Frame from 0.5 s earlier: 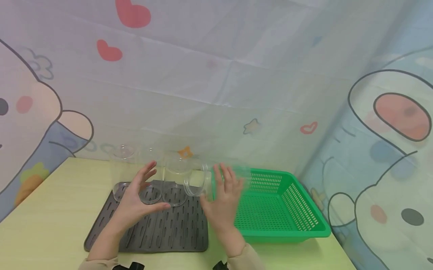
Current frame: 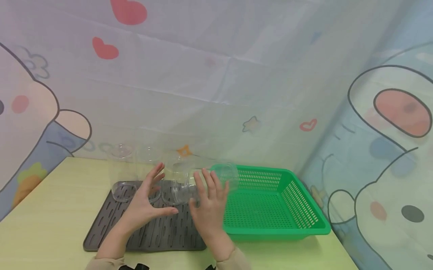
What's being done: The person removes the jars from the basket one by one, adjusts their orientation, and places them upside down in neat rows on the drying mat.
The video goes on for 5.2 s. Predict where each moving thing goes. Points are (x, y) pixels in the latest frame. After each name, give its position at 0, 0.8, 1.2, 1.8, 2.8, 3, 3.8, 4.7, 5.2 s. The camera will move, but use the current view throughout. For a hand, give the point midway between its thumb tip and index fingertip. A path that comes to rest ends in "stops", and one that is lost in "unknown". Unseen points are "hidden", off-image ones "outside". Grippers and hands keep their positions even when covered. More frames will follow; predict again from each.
clear plastic jar: (205, 183) (196, 186) (194, 186) (192, 187) (186, 181) (187, 181) (192, 183) stops
left hand: (171, 182) (174, 185) (174, 186) (171, 185) (162, 181) (164, 181) (168, 183) stops
right hand: (195, 182) (187, 188) (186, 189) (181, 192) (225, 177) (221, 179) (204, 182) stops

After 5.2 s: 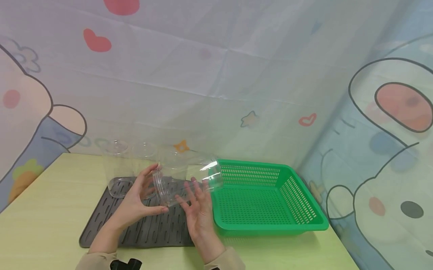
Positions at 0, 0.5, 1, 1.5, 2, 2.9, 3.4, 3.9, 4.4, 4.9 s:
clear plastic jar: (188, 181) (181, 186) (169, 185) (151, 188) (131, 196) (119, 204) (117, 207) stops
left hand: (165, 182) (156, 183) (134, 180) (107, 183) (103, 186) (105, 193) stops
right hand: (201, 179) (196, 180) (187, 180) (165, 182) (143, 186) (131, 194) stops

